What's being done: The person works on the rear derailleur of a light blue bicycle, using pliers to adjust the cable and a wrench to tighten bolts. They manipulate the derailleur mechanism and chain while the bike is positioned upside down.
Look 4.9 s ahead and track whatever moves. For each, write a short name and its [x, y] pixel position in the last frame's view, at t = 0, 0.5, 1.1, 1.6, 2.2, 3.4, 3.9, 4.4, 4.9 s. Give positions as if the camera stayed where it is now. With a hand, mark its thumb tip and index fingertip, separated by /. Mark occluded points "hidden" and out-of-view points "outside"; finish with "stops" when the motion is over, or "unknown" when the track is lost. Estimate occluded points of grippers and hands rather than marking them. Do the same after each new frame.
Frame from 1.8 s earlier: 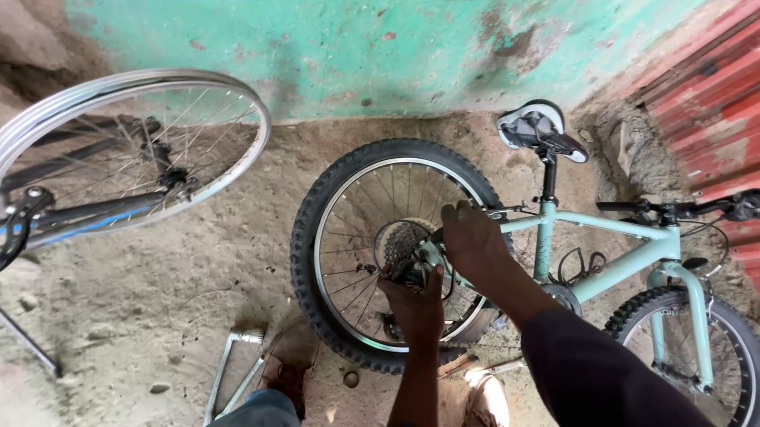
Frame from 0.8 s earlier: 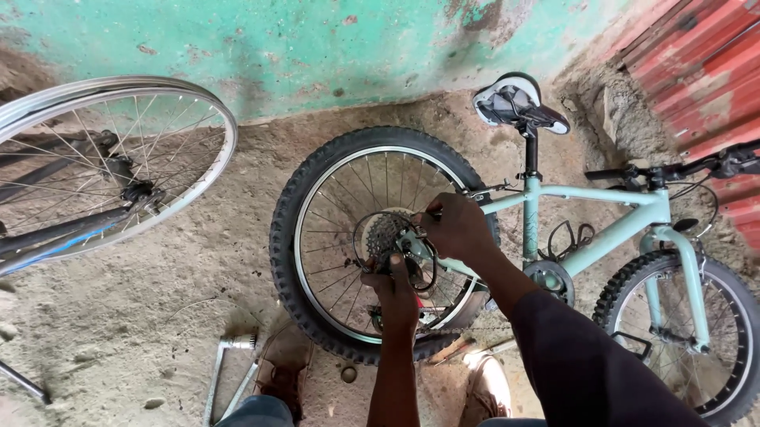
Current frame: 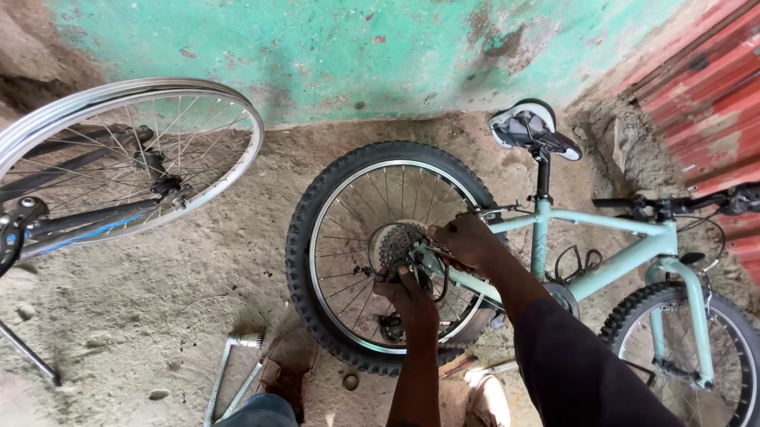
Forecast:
black and silver folding multi-tool: [444, 249] [442, 237] [443, 250] [466, 238] [475, 239] [423, 252] [419, 253] stops
left hand: [404, 269]/[392, 273] [413, 264]/[396, 281] [409, 258]/[387, 270] [373, 251]/[360, 249] [409, 228]/[403, 241] [364, 262]/[382, 254] [367, 262]/[387, 256] [370, 262]/[380, 263] [386, 246]/[392, 237]
right hand: [440, 220]/[451, 245] [434, 244]/[447, 255] [450, 258]/[433, 244] [466, 221]/[447, 218] [470, 226]/[460, 219] [428, 262]/[422, 247] [422, 262]/[419, 244] [405, 267]/[422, 244] [422, 255]/[428, 241]

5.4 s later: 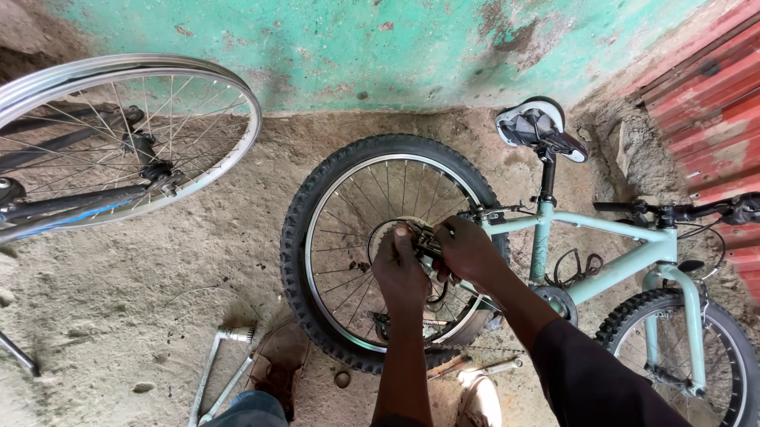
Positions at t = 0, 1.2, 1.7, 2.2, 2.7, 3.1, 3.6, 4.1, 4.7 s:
black and silver folding multi-tool: [429, 243] [441, 234] [506, 245] [495, 240] [498, 238] [495, 236] [491, 239] [485, 239] [482, 241]
left hand: [400, 233]/[411, 228] [440, 250]/[433, 230] [395, 222]/[391, 210] [400, 222]/[399, 222] [402, 220]/[406, 217] [419, 218]/[417, 229] [384, 229]/[388, 230] [375, 224]/[390, 232] [409, 222]/[415, 216]
right hand: [437, 228]/[434, 234] [429, 244]/[441, 230] [509, 219]/[501, 228] [503, 223]/[494, 231] [496, 226]/[494, 236] [485, 234]/[487, 235] [480, 235]/[488, 230] [476, 240]/[484, 232] [468, 239]/[481, 232]

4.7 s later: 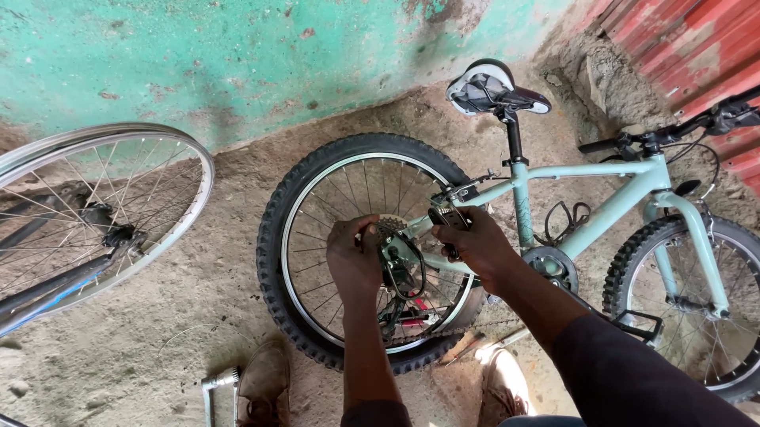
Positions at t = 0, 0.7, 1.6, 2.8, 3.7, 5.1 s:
black and silver folding multi-tool: [449, 225] [445, 228] [446, 228] [443, 237] [422, 246] [431, 243]
left hand: [370, 224]/[375, 217] [380, 227]/[371, 225] [328, 243]/[337, 239] [376, 224]/[362, 226] [340, 234]/[360, 232] [376, 227]/[362, 226]
right hand: [432, 228]/[449, 217] [429, 230]/[446, 212] [437, 247]/[442, 214] [438, 255]/[443, 224] [412, 260]/[408, 238] [426, 202]/[425, 225]

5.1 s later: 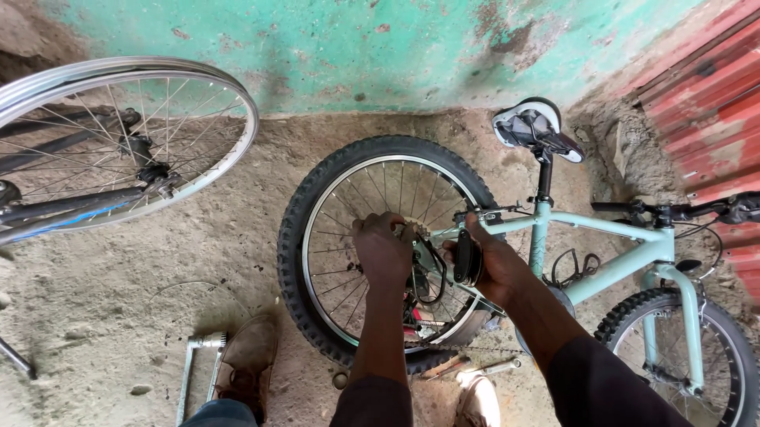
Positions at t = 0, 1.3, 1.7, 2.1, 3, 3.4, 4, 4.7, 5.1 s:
black and silver folding multi-tool: [467, 255] [454, 258] [442, 248] [427, 242] [419, 229] [449, 233] [435, 235] [444, 243] [448, 241]
left hand: [413, 228]/[401, 224] [410, 231]/[409, 227] [411, 232]/[412, 229] [416, 234]/[416, 234] [409, 236]/[418, 230] [408, 234]/[422, 228] [408, 236]/[419, 226] [419, 233]/[424, 227] [411, 230]/[415, 225]
right hand: [472, 215]/[464, 236] [442, 232]/[440, 230] [439, 233]/[445, 234] [431, 232]/[434, 240] [422, 235]/[433, 233] [440, 248]/[454, 223] [438, 245]/[432, 227] [426, 252]/[452, 223] [438, 244]/[439, 228]

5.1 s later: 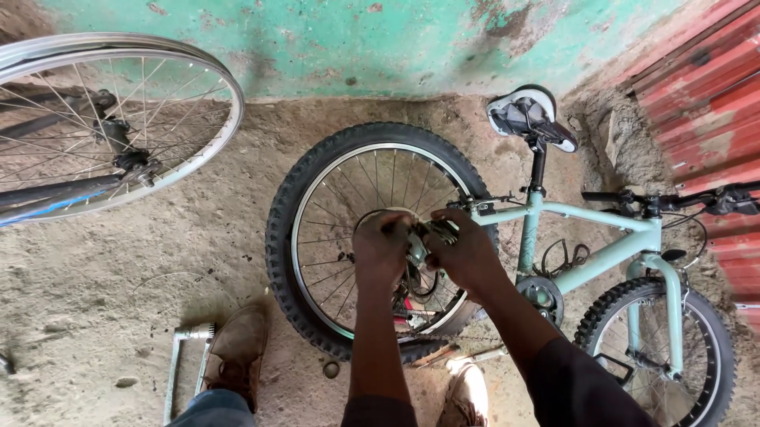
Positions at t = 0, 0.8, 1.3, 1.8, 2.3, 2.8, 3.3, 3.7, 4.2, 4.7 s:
black and silver folding multi-tool: [441, 231] [427, 234] [428, 239] [437, 242] [443, 221] [456, 224] [450, 216] [456, 232] [432, 226] [431, 229]
left hand: [404, 220]/[407, 215] [399, 223]/[407, 220] [422, 239]/[427, 221] [418, 253]/[422, 222] [434, 246]/[435, 202] [449, 243]/[447, 219] [441, 242]/[443, 221] [448, 255]/[459, 229] [434, 232]/[423, 233] [428, 253]/[441, 224]
right hand: [431, 235]/[432, 218] [428, 236]/[421, 224] [421, 251]/[439, 241] [430, 249]/[430, 230] [443, 223]/[447, 212] [437, 233]/[458, 218] [447, 208]/[460, 219] [468, 223]/[455, 191] [429, 215]/[444, 229] [440, 209]/[446, 232]

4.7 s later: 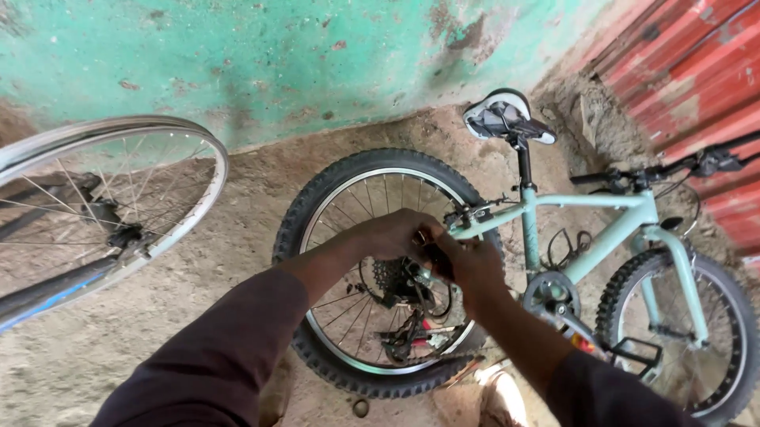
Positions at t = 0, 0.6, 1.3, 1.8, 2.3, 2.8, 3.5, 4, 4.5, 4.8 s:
black and silver folding multi-tool: [432, 249] [420, 240] [433, 242] [434, 242] [433, 244] [427, 255] [411, 250] [413, 255] [404, 251] [419, 253]
left hand: [434, 272]/[439, 241] [423, 271]/[426, 238] [416, 264]/[427, 241] [416, 267]/[422, 246] [414, 264]/[422, 243] [409, 268]/[414, 253] [407, 286]/[401, 249] [409, 288]/[405, 257] [402, 286]/[398, 257] [417, 293]/[401, 252]
right hand: [437, 229]/[446, 248] [434, 253]/[414, 248] [432, 256]/[434, 237] [423, 254]/[432, 241] [422, 249]/[433, 239] [416, 262]/[436, 254] [401, 273]/[408, 238] [419, 259]/[406, 243] [412, 257]/[400, 251] [424, 285]/[415, 240]

